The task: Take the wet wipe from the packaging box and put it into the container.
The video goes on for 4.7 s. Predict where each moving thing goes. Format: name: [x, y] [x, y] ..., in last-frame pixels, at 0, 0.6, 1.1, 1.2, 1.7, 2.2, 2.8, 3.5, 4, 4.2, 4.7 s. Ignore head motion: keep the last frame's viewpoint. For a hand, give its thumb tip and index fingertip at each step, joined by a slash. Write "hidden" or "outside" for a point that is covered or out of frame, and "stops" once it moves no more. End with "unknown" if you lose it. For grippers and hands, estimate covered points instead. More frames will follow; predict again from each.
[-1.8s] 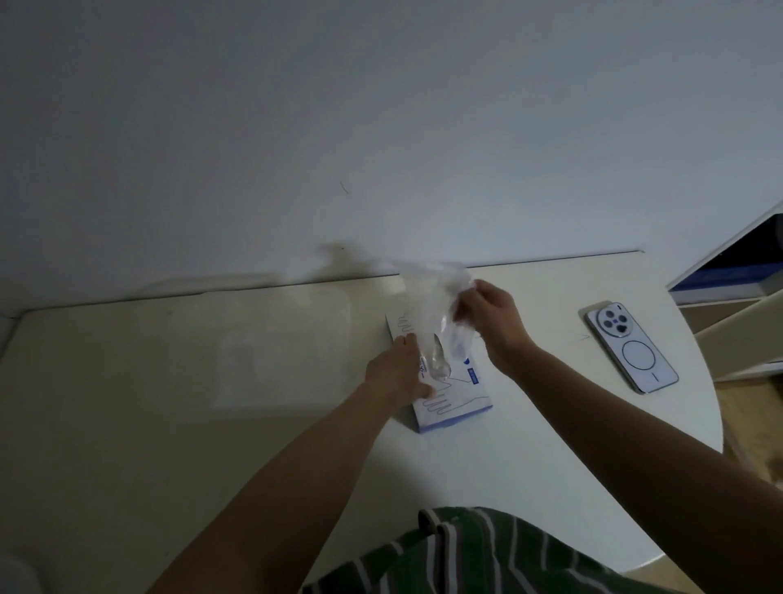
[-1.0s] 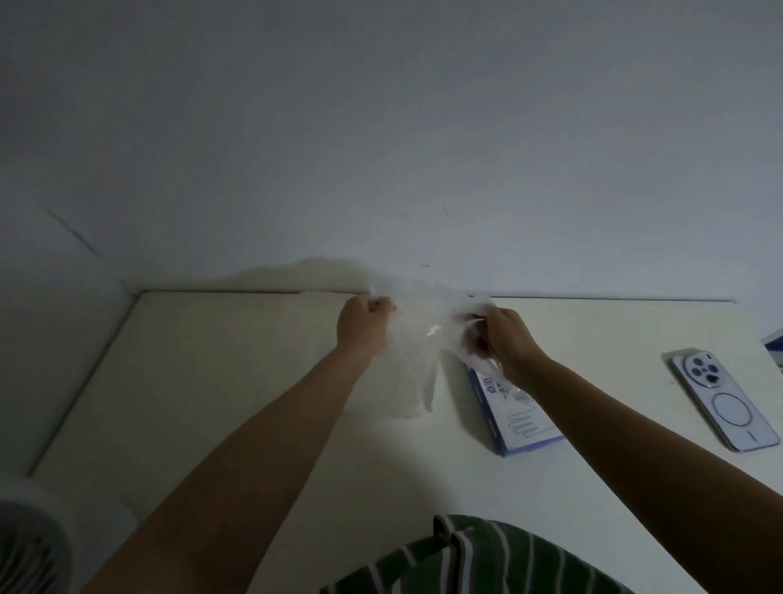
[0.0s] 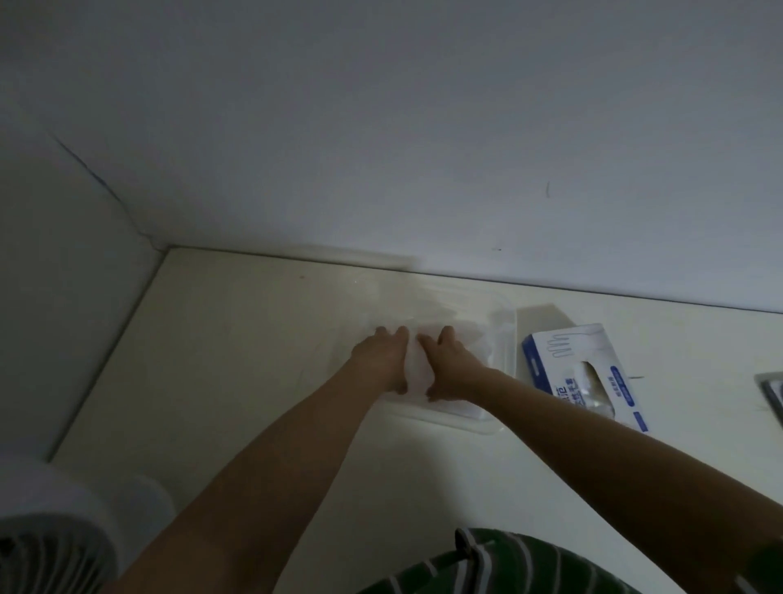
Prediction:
white and blue cardboard box: [587, 389] [587, 389] [587, 389] [587, 389] [576, 416] [578, 415] stops
thin translucent plastic glove: hidden hidden hidden hidden [596, 412] [619, 398] [635, 383] [489, 336] [451, 355] [441, 357] [420, 372]
left hand: [403, 385]/[402, 338] [397, 352]/[392, 333] [588, 365]/[589, 349] [596, 387]/[594, 363] [589, 442]/[571, 378] [588, 443]/[568, 370] [570, 310]/[570, 317] [474, 317]/[473, 303] [420, 303]/[419, 315] [394, 308]/[388, 324] [376, 324]/[374, 318]
right hand: [425, 395]/[421, 330] [426, 360]/[424, 320] [599, 376]/[592, 368] [597, 397]/[593, 389] [593, 407]/[594, 406] [617, 383]/[614, 395] [645, 355]/[627, 362] [500, 324]/[479, 352] [484, 322]/[462, 349] [518, 272]/[497, 278] [434, 363]/[435, 339]

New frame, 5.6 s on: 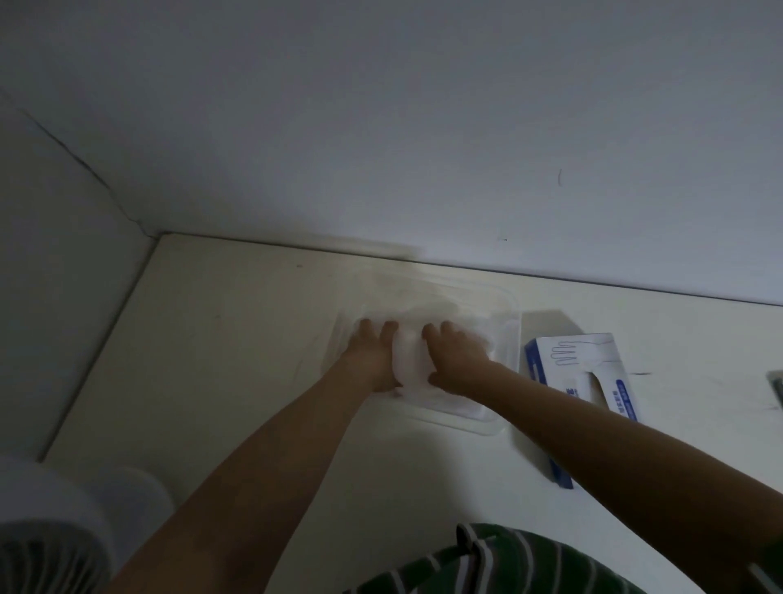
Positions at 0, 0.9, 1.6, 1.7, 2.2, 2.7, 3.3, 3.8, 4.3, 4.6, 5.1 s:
thin translucent plastic glove: hidden hidden [604, 412] [612, 409] [611, 401] [646, 394] [667, 382] [635, 396] [612, 378] [584, 359] [470, 353]
left hand: [405, 387]/[391, 319] [539, 338]/[541, 331] [593, 434]/[575, 376] [598, 433]/[577, 375] [608, 436]/[577, 379] [604, 439]/[578, 363] [599, 370]/[583, 363] [608, 357]/[598, 364] [569, 310]/[583, 333] [508, 280]/[524, 296] [394, 272]/[411, 296]
right hand: [431, 377]/[429, 330] [584, 348]/[576, 351] [606, 393]/[608, 400] [619, 387]/[619, 392] [606, 400]/[616, 413] [665, 358]/[658, 378] [722, 363]/[703, 364] [689, 353]/[699, 343] [608, 394]/[620, 388] [600, 399]/[603, 396] [489, 336]/[502, 287]

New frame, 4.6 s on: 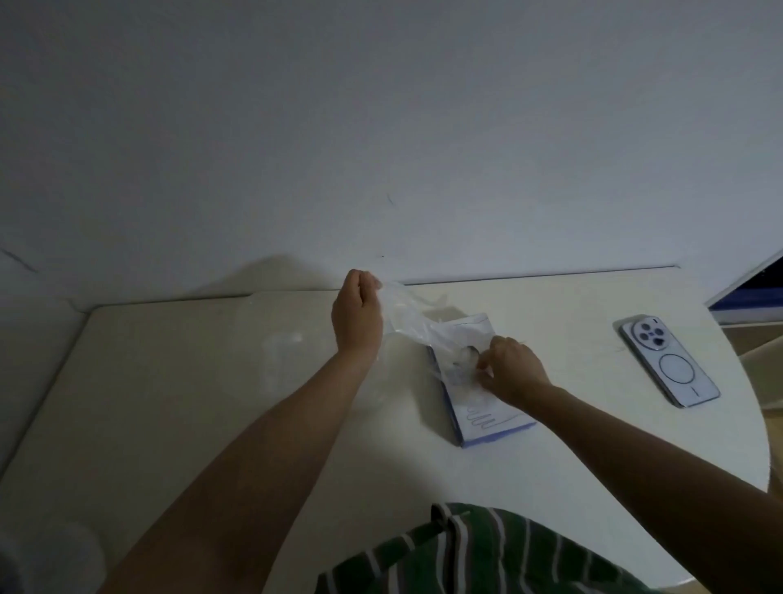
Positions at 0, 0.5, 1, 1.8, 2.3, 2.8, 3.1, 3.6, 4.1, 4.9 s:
thin translucent plastic glove: [422, 325] [332, 337] [304, 354] [322, 368] [324, 368] [322, 368] [322, 368] [322, 368] [322, 368] hidden
thin translucent plastic glove: hidden [479, 337] [479, 337] [479, 337] [479, 337] [479, 337] [479, 337] [499, 363] [513, 304] [333, 329]
left hand: [361, 279]/[376, 288] [267, 287]/[286, 304] [280, 341]/[263, 321] [295, 358]/[302, 340] [295, 403]/[303, 335] [292, 372]/[293, 350] [364, 313]/[367, 311] [478, 398]/[471, 355] [447, 304]/[450, 303] [279, 296]/[278, 311]
right hand: [475, 367]/[481, 365] [345, 321]/[359, 285] [332, 325]/[322, 314] [333, 376]/[322, 347] [349, 383]/[338, 329] [334, 364]/[327, 340] [396, 294]/[394, 286] [509, 369]/[518, 367] [525, 310]/[521, 318] [395, 308]/[390, 302]

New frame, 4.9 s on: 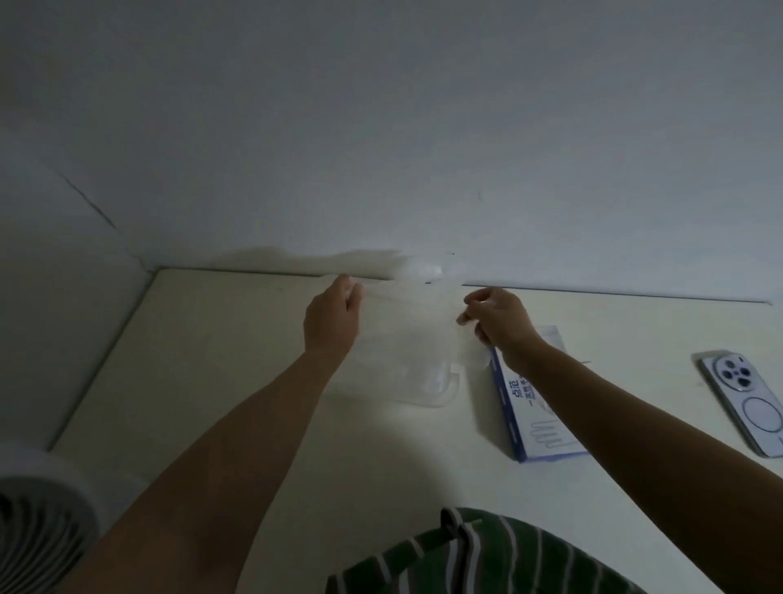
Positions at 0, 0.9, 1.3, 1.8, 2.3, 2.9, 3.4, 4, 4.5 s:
thin translucent plastic glove: [410, 325] [384, 360] [380, 366] [391, 371] stops
thin translucent plastic glove: hidden hidden hidden hidden hidden [541, 391] [540, 384] [549, 378] [567, 359]
left hand: [355, 283]/[351, 298] [366, 364]/[365, 326] [365, 403]/[347, 333] [386, 327]/[378, 326] [539, 383]/[534, 359] [538, 419]/[530, 363] [559, 412]/[521, 345] [552, 419]/[526, 354] [544, 392]/[522, 360]
right hand: [471, 310]/[466, 304] [386, 385]/[390, 331] [398, 383]/[400, 328] [402, 328]/[395, 318] [551, 391]/[543, 382] [549, 379]/[550, 380] [560, 380]/[558, 384] [557, 350]/[559, 357] [609, 336]/[614, 346]

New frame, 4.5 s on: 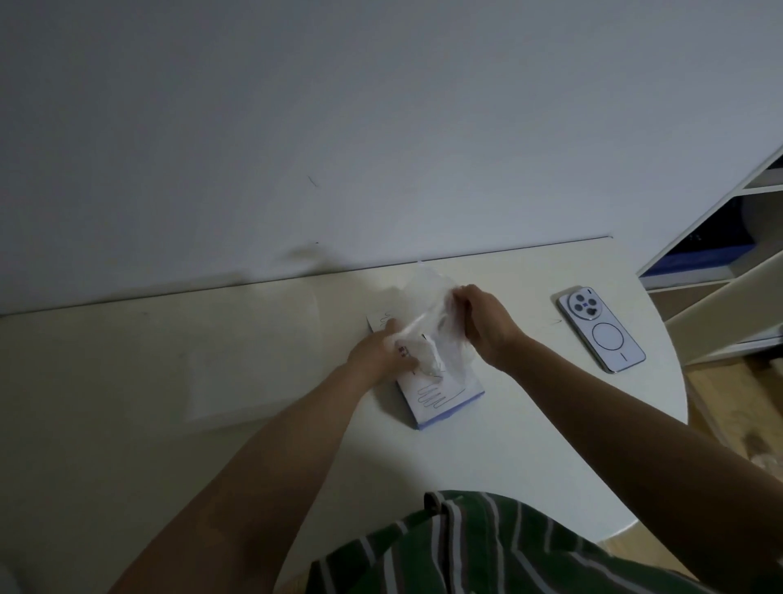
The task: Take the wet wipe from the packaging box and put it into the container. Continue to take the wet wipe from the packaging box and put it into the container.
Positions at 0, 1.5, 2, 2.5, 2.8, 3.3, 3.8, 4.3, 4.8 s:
white and blue cardboard box: [427, 369] [453, 356] [453, 356] [453, 356] [453, 356] [453, 356] [453, 356] [472, 369] [470, 367]
clear plastic container: [253, 364] [253, 364] [253, 364] [297, 358] [332, 349] stops
thin translucent plastic glove: [431, 325] [245, 367] [268, 372] [301, 364] [324, 361] stops
thin translucent plastic glove: hidden [411, 345] [411, 345] [411, 345] [411, 345] [441, 346] [470, 347] [482, 341] [485, 344]
left hand: [417, 361]/[398, 334] [183, 358]/[173, 334] [254, 410]/[234, 353] [284, 403]/[258, 340] [300, 373]/[283, 347] [400, 314]/[389, 306] [440, 315]/[441, 303] [484, 372]/[454, 323] [470, 364]/[453, 323]
right hand: [455, 296]/[457, 305] [258, 373]/[247, 345] [283, 395]/[278, 342] [316, 386]/[321, 343] [328, 371]/[333, 343] [420, 355]/[425, 333] [470, 331]/[474, 332] [492, 322]/[490, 331] [490, 329]/[493, 340]

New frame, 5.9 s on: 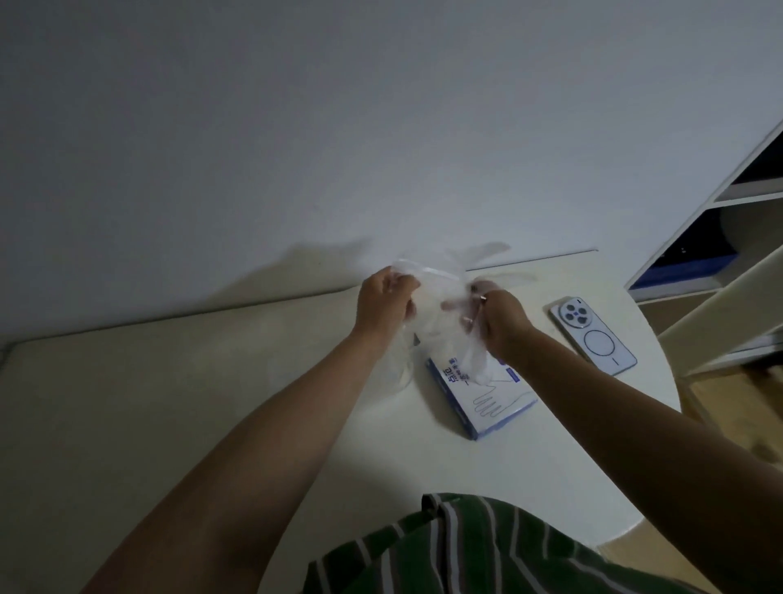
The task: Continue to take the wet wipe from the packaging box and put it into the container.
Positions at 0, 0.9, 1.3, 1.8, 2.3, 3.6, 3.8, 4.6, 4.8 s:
clear plastic container: [339, 360] [339, 360] [339, 360] [344, 365] [353, 351] stops
thin translucent plastic glove: [445, 306] [332, 348] [334, 357] [337, 372] [350, 365] stops
thin translucent plastic glove: hidden [464, 343] [464, 343] [464, 343] [464, 343] [534, 321] [518, 330] [395, 297] [362, 297]
left hand: [416, 282]/[414, 291] [279, 353]/[280, 346] [292, 351]/[304, 332] [322, 420]/[301, 354] [330, 349]/[328, 341] [478, 336]/[470, 324] [484, 322]/[481, 319] [388, 327]/[380, 327] [349, 322]/[353, 327]
right hand: [475, 299]/[461, 294] [335, 380]/[327, 360] [348, 396]/[343, 345] [357, 402]/[343, 342] [358, 336]/[356, 325] [540, 292]/[531, 299] [529, 295]/[527, 297] [413, 269]/[392, 272] [376, 264]/[371, 277]

